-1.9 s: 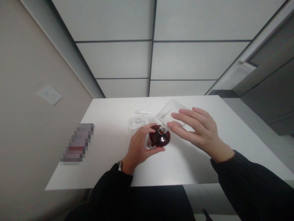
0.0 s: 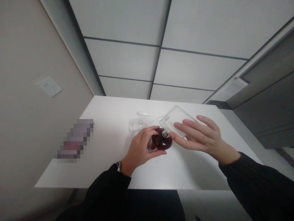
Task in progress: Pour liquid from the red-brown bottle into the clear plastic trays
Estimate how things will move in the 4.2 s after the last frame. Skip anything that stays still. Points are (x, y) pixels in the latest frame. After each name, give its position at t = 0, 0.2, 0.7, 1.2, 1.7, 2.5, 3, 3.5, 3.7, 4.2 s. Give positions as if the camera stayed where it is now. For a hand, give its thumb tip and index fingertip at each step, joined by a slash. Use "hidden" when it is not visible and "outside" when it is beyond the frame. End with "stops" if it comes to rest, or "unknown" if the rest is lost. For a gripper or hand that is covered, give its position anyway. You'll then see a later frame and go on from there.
clear square container: (178, 123) (178, 124) (177, 125) (177, 125) (176, 124) (175, 125) (175, 126) (174, 125) (175, 125) (171, 126)
right hand: (176, 130)/(168, 136) (177, 129)/(168, 137) (175, 131)/(166, 140) (173, 134)/(165, 140) (175, 132)/(165, 141) (176, 131)/(162, 147) (176, 132)/(160, 142) (178, 133)/(159, 145) (178, 133)/(160, 143) (175, 135)/(159, 150)

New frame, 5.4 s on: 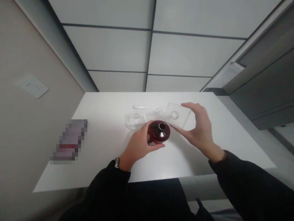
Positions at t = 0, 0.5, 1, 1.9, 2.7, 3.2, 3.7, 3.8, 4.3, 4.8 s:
red-brown bottle: (158, 133) (156, 135) (177, 152) (197, 137) (190, 135) (189, 133) (187, 132) stops
clear square container: (175, 117) (169, 126) (176, 126) (166, 131) (168, 137) stops
left hand: (164, 146)/(157, 123) (161, 145)/(157, 125) (187, 171)/(178, 138) (167, 141)/(166, 124) (168, 150)/(165, 129) (169, 150)/(166, 129) (174, 155)/(165, 121) (174, 159)/(165, 123) (170, 150)/(165, 129) (170, 150)/(165, 129)
right hand: (171, 124)/(182, 105) (165, 133)/(171, 116) (172, 175)/(188, 138) (188, 143)/(200, 123) (188, 139)/(189, 121) (191, 134)/(187, 119) (190, 135)/(183, 120) stops

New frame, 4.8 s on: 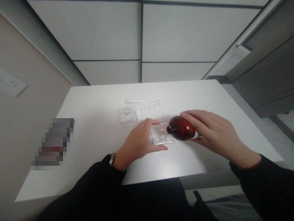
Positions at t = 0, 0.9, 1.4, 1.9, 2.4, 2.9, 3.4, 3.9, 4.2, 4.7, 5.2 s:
right hand: (187, 129)/(179, 113) (189, 127)/(181, 115) (188, 128)/(181, 115) (192, 126)/(180, 115) (191, 127)/(180, 116) (192, 126)/(181, 115) (193, 126)/(181, 115) (195, 124)/(182, 115) (194, 123)/(182, 114) (196, 122)/(182, 114) (199, 122)/(182, 114)

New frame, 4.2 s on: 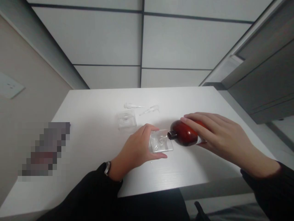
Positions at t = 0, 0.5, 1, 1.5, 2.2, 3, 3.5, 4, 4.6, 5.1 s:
left hand: (165, 158)/(159, 132) (165, 157)/(158, 132) (165, 158)/(158, 132) (165, 157)/(159, 132) (165, 157)/(160, 132) (166, 157)/(160, 132) (165, 158)/(159, 132) (165, 157)/(159, 132) (166, 158)/(159, 131) (164, 149)/(160, 129)
right hand: (195, 130)/(183, 121) (197, 129)/(182, 120) (200, 128)/(183, 120) (198, 128)/(183, 120) (200, 127)/(183, 120) (198, 126)/(182, 120) (199, 127)/(182, 120) (200, 126)/(183, 120) (194, 130)/(181, 120) (187, 144)/(189, 118)

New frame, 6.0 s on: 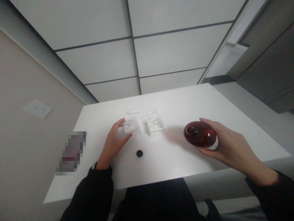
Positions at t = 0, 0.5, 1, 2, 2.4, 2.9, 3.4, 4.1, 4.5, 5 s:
red-brown bottle: (201, 136) (188, 142) (174, 145) (172, 141) stops
clear square container: (131, 127) (145, 143) (152, 149) stops
left hand: (130, 133)/(123, 119) (146, 155)/(141, 135) (153, 168)/(149, 141) stops
right hand: (197, 142)/(198, 119) (186, 149)/(184, 126) (178, 149)/(169, 132) (184, 136)/(166, 131) (183, 135)/(166, 131) (183, 134)/(164, 132) stops

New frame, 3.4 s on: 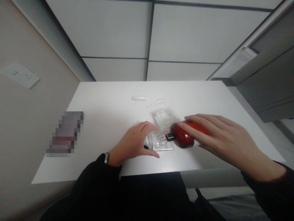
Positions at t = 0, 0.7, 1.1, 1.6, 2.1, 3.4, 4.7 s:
right hand: (202, 128)/(180, 123) (202, 127)/(181, 123) (203, 128)/(180, 123) (201, 127)/(181, 122) (203, 126)/(181, 122) (205, 125)/(181, 122) (210, 125)/(179, 121)

